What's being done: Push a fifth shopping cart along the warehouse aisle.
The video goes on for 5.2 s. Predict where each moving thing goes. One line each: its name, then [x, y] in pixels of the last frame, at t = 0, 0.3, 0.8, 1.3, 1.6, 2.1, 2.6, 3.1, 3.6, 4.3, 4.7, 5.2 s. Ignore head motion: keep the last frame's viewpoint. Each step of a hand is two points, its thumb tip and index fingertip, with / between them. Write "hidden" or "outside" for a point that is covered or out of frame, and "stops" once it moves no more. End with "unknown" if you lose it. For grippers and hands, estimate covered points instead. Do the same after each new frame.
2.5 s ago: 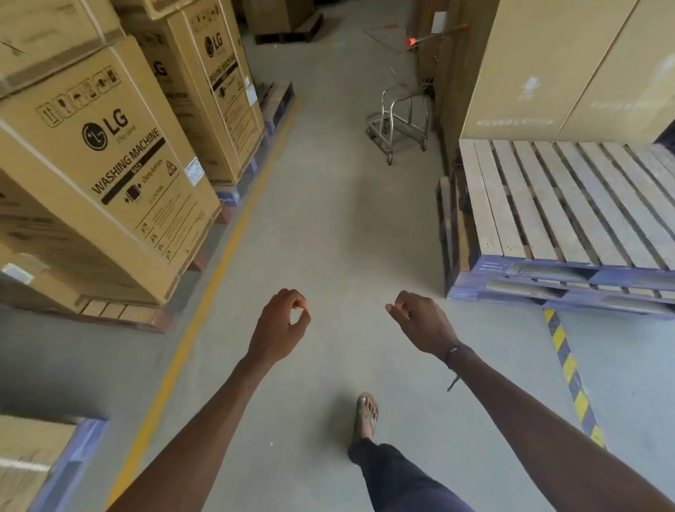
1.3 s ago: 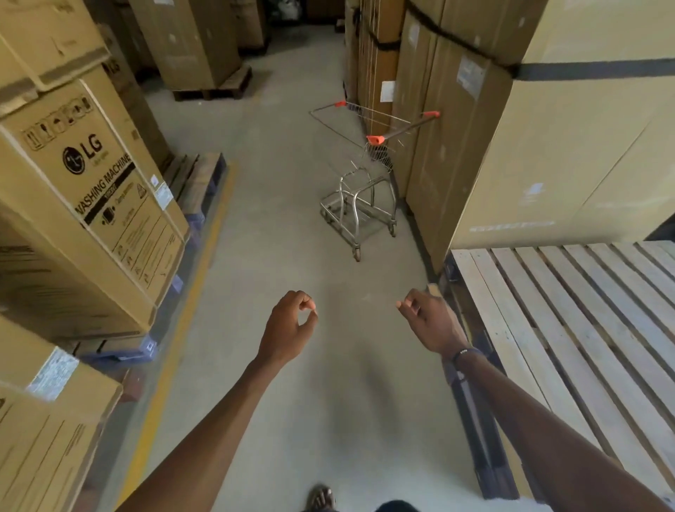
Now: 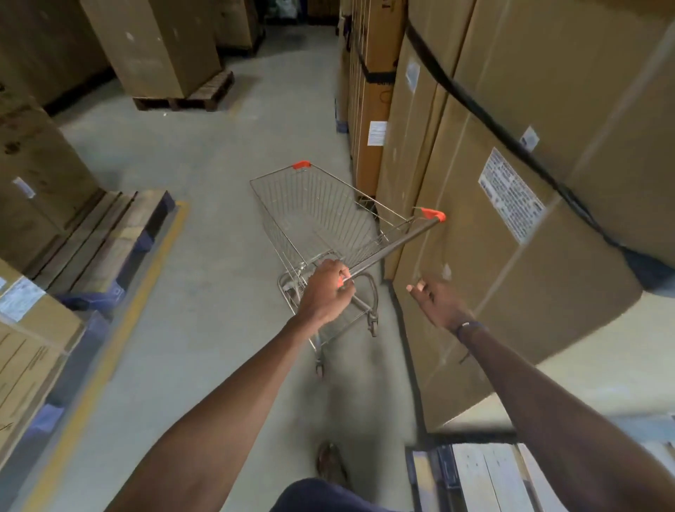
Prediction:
wire shopping cart with red front-right corner: [329, 243] [333, 222] [332, 214] [324, 208] [309, 203] [277, 213] [246, 245] [207, 322] [120, 451] outside hidden hidden
left hand: [352, 285]/[347, 282] [371, 260]/[362, 255] [374, 255]/[357, 273] [345, 252]/[320, 271] [317, 253]/[286, 273] [258, 260]/[224, 277] [210, 302]/[172, 308] [142, 388]/[116, 379] outside/[0, 481] outside outside unknown
right hand: [411, 284]/[421, 296] [408, 257]/[418, 259] [401, 236]/[408, 238] [377, 239]/[391, 242] [354, 247]/[384, 248] [301, 265]/[337, 275] [255, 313]/[297, 333] [194, 425]/[240, 461] outside outside unknown

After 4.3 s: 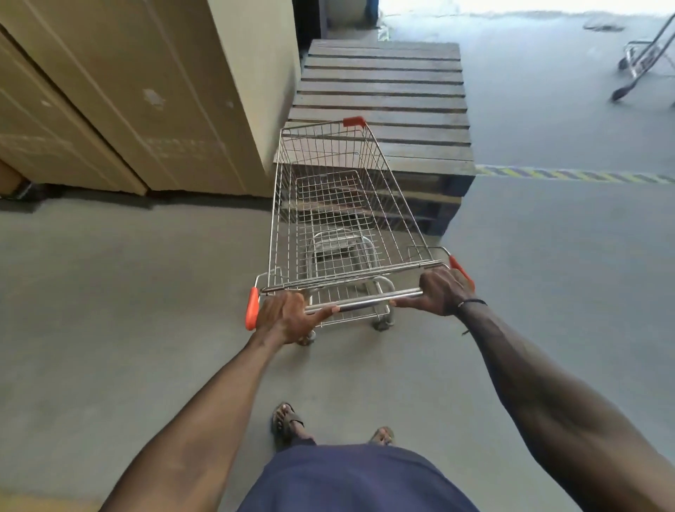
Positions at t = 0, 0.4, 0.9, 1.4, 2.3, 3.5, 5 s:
wire shopping cart with red front-right corner: [340, 227] [428, 229] [527, 212] [630, 201] outside outside outside
left hand: [336, 308]/[295, 324] [412, 310]/[364, 316] [479, 273]/[434, 267] [555, 244]/[504, 227] outside outside outside
right hand: [393, 300]/[434, 300] [470, 313]/[511, 324] [533, 300]/[568, 330] [603, 281]/[631, 325] outside outside outside

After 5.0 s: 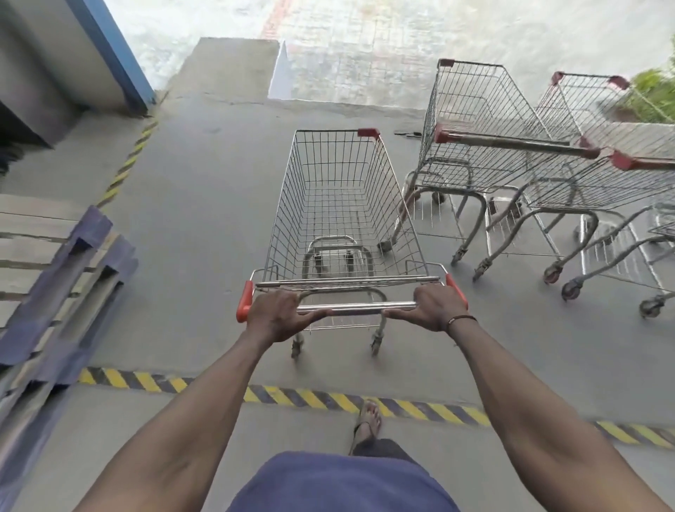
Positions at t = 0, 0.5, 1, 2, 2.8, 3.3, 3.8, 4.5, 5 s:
wire shopping cart with red front-right corner: [341, 230] [333, 185] [321, 144] [312, 110] [306, 114] [304, 116] [305, 113] [312, 97] [311, 102]
left hand: [329, 308]/[294, 303] [343, 226]/[310, 233] [309, 155]/[282, 167] [291, 107]/[270, 116] [257, 110]/[231, 121] [254, 115]/[234, 125] [260, 113]/[240, 123] [276, 94]/[260, 108] [275, 101]/[257, 112]
right hand: [385, 311]/[427, 316] [388, 222]/[424, 226] [349, 158]/[382, 170] [328, 110]/[358, 123] [293, 117]/[324, 135] [298, 119]/[324, 132] [304, 113]/[331, 130] [317, 95]/[337, 105] [317, 103]/[340, 114]

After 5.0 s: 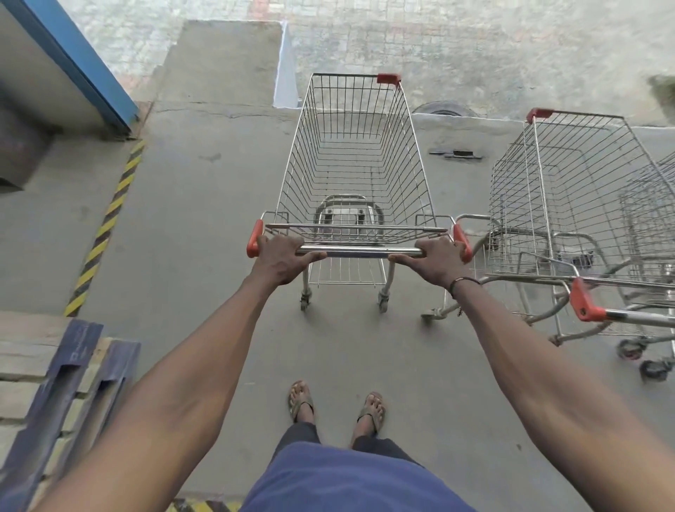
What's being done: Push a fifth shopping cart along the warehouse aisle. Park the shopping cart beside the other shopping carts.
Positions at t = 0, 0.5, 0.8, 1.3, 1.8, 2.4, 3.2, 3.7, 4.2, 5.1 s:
wire shopping cart with red front-right corner: [353, 177] [352, 209] [353, 226] [358, 249] stops
wire shopping cart with red front-left corner: [575, 220] [575, 220] [575, 220] [575, 220] [575, 220] [575, 220] [580, 221] [566, 223] [540, 201] [520, 191]
left hand: [325, 248]/[296, 259] [324, 302]/[291, 314] [320, 330]/[287, 341] [314, 371]/[280, 381] [327, 386]/[291, 392] [498, 383]/[467, 355] outside/[656, 312] [669, 320]/[608, 317] [651, 284]/[594, 293] [592, 271]/[549, 270]
right hand: [392, 252]/[425, 263] [397, 305]/[434, 315] [397, 334]/[436, 345] [396, 382]/[438, 389] [409, 394]/[449, 400] [587, 383]/[597, 375] outside outside outside [656, 271]/outside

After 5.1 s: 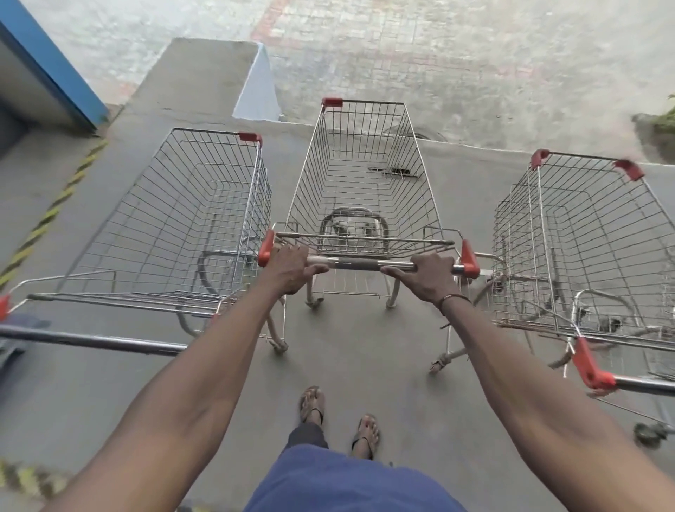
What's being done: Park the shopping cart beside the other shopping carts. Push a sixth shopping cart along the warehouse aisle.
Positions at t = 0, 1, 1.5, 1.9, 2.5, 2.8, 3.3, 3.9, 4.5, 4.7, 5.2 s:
wire shopping cart with red front-left corner: [361, 197] [354, 244] [349, 248] [340, 247] [342, 247] [341, 245] [328, 243] stops
wire shopping cart with two red front corners: [585, 269] [585, 269] [585, 269] [585, 269] [585, 269] [585, 269] [585, 269] [595, 273] [572, 264] [567, 262] [546, 233]
left hand: [327, 264]/[302, 262] [302, 348]/[282, 341] [290, 361]/[264, 358] [284, 362]/[262, 356] [284, 362]/[263, 357] [283, 365]/[272, 347] [405, 378]/[388, 356] [658, 435]/[627, 403] outside/[644, 392] outside/[640, 388] outside/[616, 336]
right hand: [383, 269]/[416, 279] [349, 351]/[386, 365] [339, 362]/[381, 380] [329, 365]/[375, 383] [333, 363]/[371, 379] [354, 358]/[371, 355] [469, 382]/[481, 380] outside outside outside outside

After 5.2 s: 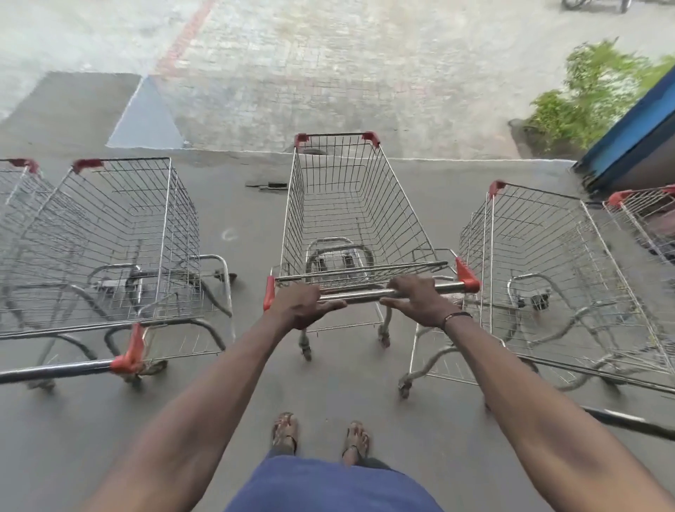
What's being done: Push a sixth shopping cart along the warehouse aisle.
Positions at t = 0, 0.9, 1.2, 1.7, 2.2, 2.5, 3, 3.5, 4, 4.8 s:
wire shopping cart with two red front corners: [346, 227] [295, 192] [292, 196] [281, 220] [277, 237] [276, 241] [270, 250] [267, 255] [262, 265] [253, 276]
left hand: [349, 301]/[305, 311] [267, 248]/[234, 247] [256, 253]/[229, 256] [226, 293]/[211, 292] [190, 338]/[202, 304] [178, 351]/[198, 313] [170, 356]/[192, 324] [145, 359]/[192, 330] [164, 359]/[194, 342] [189, 375]/[192, 347]
right hand: [379, 299]/[391, 295] [313, 245]/[339, 250] [306, 252]/[333, 259] [292, 287]/[324, 296] [288, 317]/[320, 325] [286, 327]/[321, 332] [275, 332]/[310, 344] [272, 342]/[315, 352] [276, 357]/[320, 365] [290, 357]/[312, 346]

